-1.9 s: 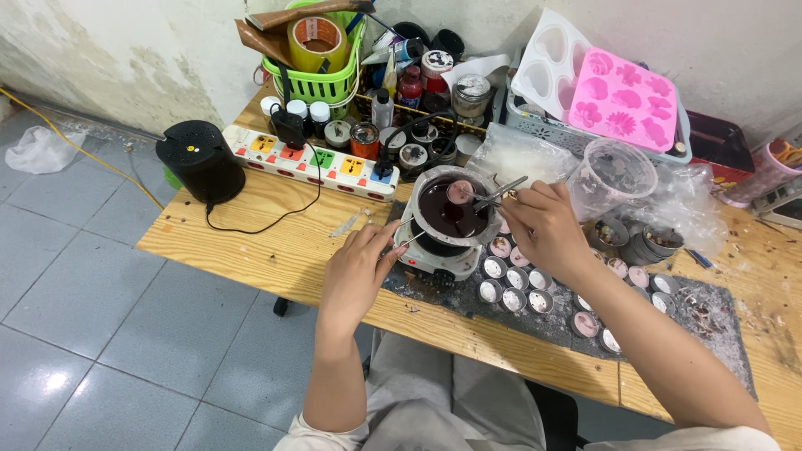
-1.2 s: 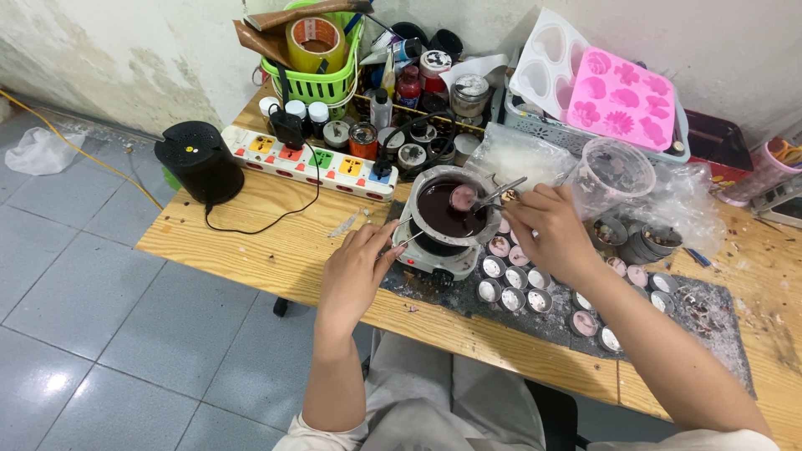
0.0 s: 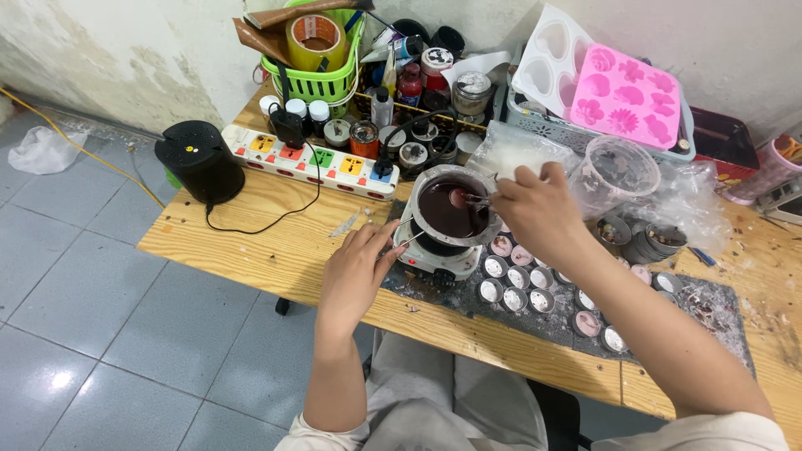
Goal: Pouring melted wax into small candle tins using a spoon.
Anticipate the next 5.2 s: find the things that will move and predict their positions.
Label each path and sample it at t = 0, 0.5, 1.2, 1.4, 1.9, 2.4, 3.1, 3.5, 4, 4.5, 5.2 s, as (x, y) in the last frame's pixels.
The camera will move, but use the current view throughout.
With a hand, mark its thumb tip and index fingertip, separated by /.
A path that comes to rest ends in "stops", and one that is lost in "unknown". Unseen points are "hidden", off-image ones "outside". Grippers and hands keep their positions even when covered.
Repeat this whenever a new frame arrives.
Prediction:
metal spoon: (482, 204) (482, 204) (482, 204) (482, 204) (482, 204) (482, 204) (482, 204) (482, 204) (471, 191) (460, 179) (447, 195)
metal tweezers: (481, 198) (484, 196) (482, 201) (477, 212) (479, 213) (476, 223) (484, 208) (489, 219) (491, 221) (490, 219) (486, 213)
small metal candle tin: (459, 198) (459, 198) (456, 196) (448, 211) (443, 216) (442, 222) (450, 206) (453, 210) (456, 215) stops
left hand: (400, 252)/(395, 221) (401, 252)/(394, 222) (402, 252)/(394, 221) (405, 251)/(393, 224) (405, 250)/(393, 225) (405, 250)/(392, 225) (406, 251)/(392, 224) (503, 190)/(503, 156) (491, 190)/(490, 175) (460, 157)/(450, 155) (454, 179)/(446, 175)
right hand: (500, 211)/(499, 204) (511, 208)/(503, 201) (510, 223)/(505, 222) (501, 226)/(494, 220) (502, 224)/(497, 214) (495, 228)/(491, 221) (502, 216)/(498, 210) (503, 230)/(502, 223) (508, 233)/(506, 224) (503, 229)/(501, 223) (507, 225)/(509, 211)

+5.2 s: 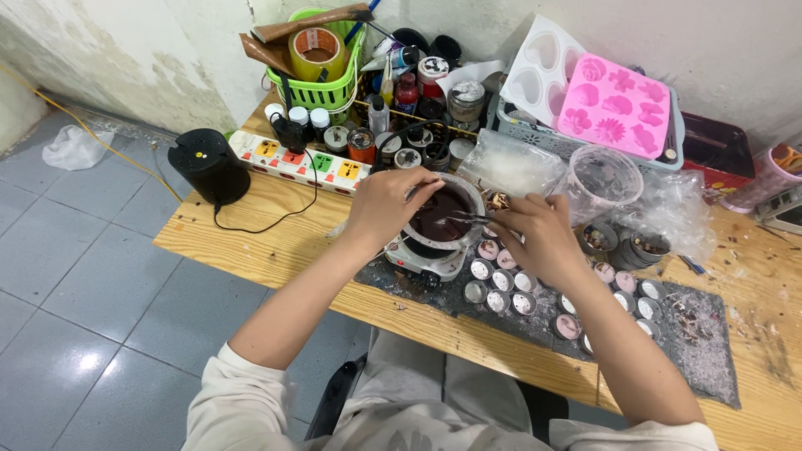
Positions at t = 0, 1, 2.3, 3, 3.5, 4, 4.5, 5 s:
metal spoon: (426, 204) (420, 212) (425, 187) (436, 190) (441, 194) (431, 192) (419, 200) (417, 205)
metal tweezers: (474, 219) (455, 216) (473, 223) (477, 226) (476, 226) (479, 229) (472, 220) (453, 209)
left hand: (439, 187)/(432, 183) (434, 182)/(424, 182) (415, 159)/(412, 152) (426, 167)/(422, 160) (432, 176)/(430, 170) (427, 178)/(424, 172) (420, 178)/(415, 171) (420, 184)/(416, 178)
right hand: (493, 231)/(495, 218) (460, 221)/(463, 210) (490, 232)/(488, 222) (492, 234)/(491, 228) (492, 235)/(490, 228) (494, 238)/(492, 230) (489, 233)/(488, 224) (455, 218)/(456, 209)

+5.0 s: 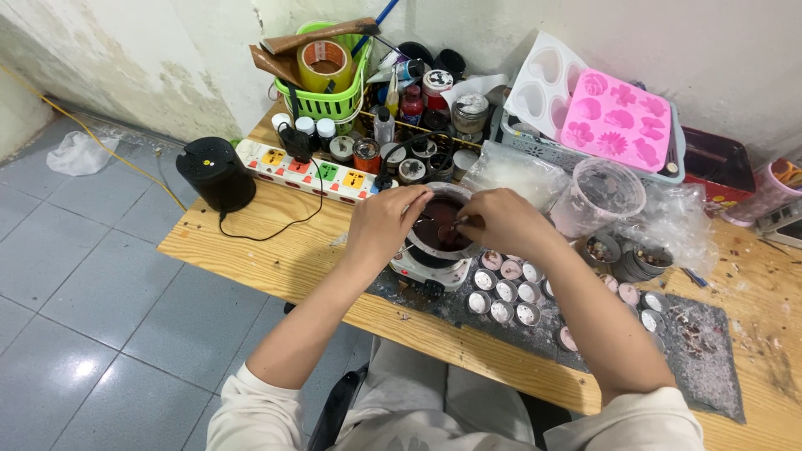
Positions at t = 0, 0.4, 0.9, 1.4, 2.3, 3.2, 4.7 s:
metal spoon: (426, 217) (422, 219) hidden hidden (432, 208) (444, 208) (429, 216)
metal tweezers: (461, 222) (481, 210) (455, 211) (455, 217) (486, 222) (476, 241) (477, 229)
small metal candle tin: (447, 233) (437, 214) (438, 212) (438, 214) (447, 239) (451, 238) (459, 238)
right hand: (462, 230)/(464, 222) (474, 210)/(492, 201) (449, 208)/(464, 202) (446, 221)/(455, 216) (484, 218)/(483, 214) (470, 242)/(471, 233) (474, 229)/(469, 215)

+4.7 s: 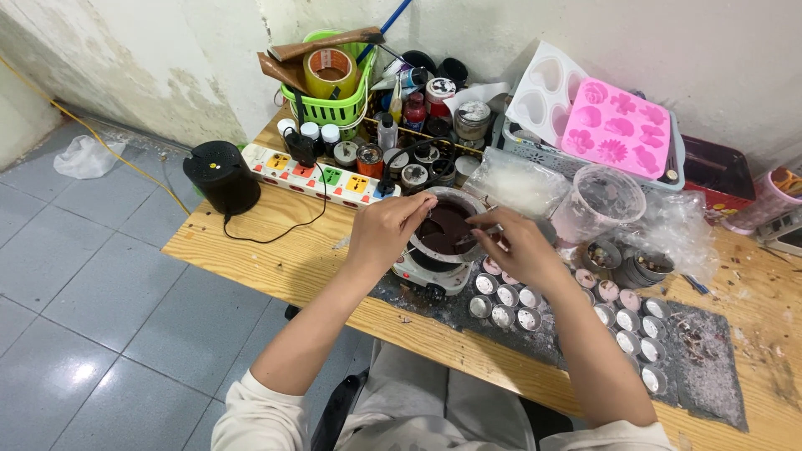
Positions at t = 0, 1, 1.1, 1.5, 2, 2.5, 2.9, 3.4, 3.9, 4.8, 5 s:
metal spoon: (431, 220) (426, 222) (426, 222) (427, 223) (425, 225) (424, 226) (428, 227) (425, 227) (418, 231) (451, 227) (457, 223)
metal tweezers: (479, 234) (492, 262) (493, 262) (495, 261) (500, 258) (499, 260) (504, 257) (597, 288) (618, 293) (566, 299) (566, 299)
small metal candle tin: (461, 243) (467, 244) (468, 243) (470, 244) (476, 242) (475, 243) (482, 237) (560, 296) (552, 309) stops
left hand: (434, 206)/(429, 198) (419, 203)/(415, 196) (418, 204)/(414, 194) (418, 205)/(414, 196) (416, 209)/(412, 200) (418, 209)/(413, 202) (422, 213)/(416, 206) (419, 217)/(415, 211) (408, 217)/(400, 213) (439, 237)/(442, 226) (445, 240)/(440, 214)
right hand: (475, 234)/(471, 220) (504, 278)/(499, 275) (507, 277)/(499, 273) (508, 276)/(501, 272) (509, 274)/(510, 271) (512, 277)/(506, 272) (520, 274)/(513, 266) (598, 292)/(595, 282) (601, 288)/(604, 281) (472, 255)/(478, 218) (454, 240)/(450, 225)

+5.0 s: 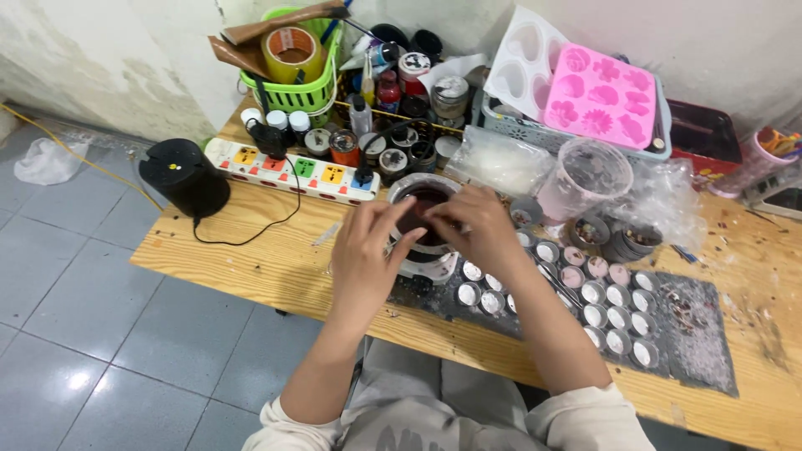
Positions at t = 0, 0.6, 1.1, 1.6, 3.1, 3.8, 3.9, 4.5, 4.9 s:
metal spoon: (434, 213) (452, 201) (447, 200) (442, 193) (466, 191) (459, 205) (459, 205) (445, 199) (454, 205)
round pink wax piece: hidden (409, 208) (408, 221) hidden hidden (414, 231) (415, 229) (409, 225) (405, 222)
left hand: (422, 233)/(415, 205) (382, 249)/(372, 225) stops
right hand: (433, 231)/(427, 216) (466, 192)/(460, 190) (487, 180)/(469, 186) (469, 197)/(463, 196) (514, 169)/(496, 177) (488, 179)/(472, 193) (490, 178)/(474, 191) (486, 193)/(477, 200) (477, 187)/(466, 192)

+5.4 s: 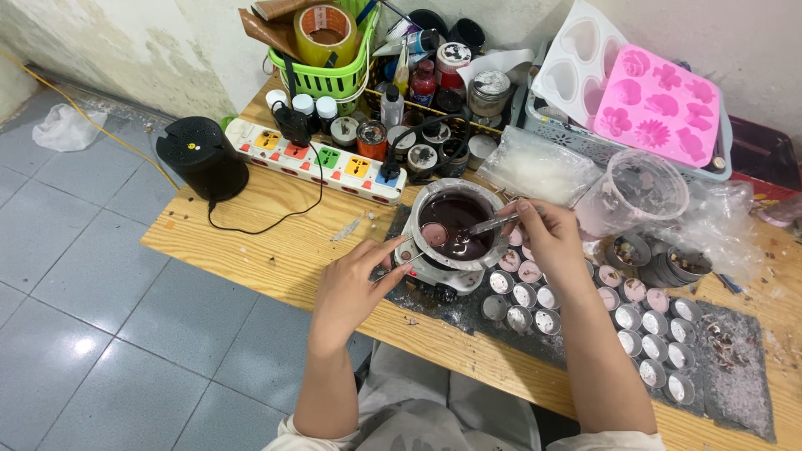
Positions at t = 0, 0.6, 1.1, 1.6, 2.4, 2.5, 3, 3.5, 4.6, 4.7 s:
metal tweezers: (587, 301) (587, 301) (587, 301) (587, 298) (480, 241) (474, 238) (479, 230) (472, 222) (489, 224) (481, 226)
round pink wax piece: (434, 234) (447, 228) hidden hidden hidden hidden hidden hidden (469, 215) (466, 218)
right hand: (520, 202)/(501, 211) (523, 199)/(520, 200) (613, 240)/(621, 237) (586, 309)/(600, 305) (502, 240)/(513, 229) (494, 239)/(505, 232) (504, 231)/(509, 221) (495, 226)/(499, 220) (510, 223)/(514, 220) (503, 227)/(505, 222)

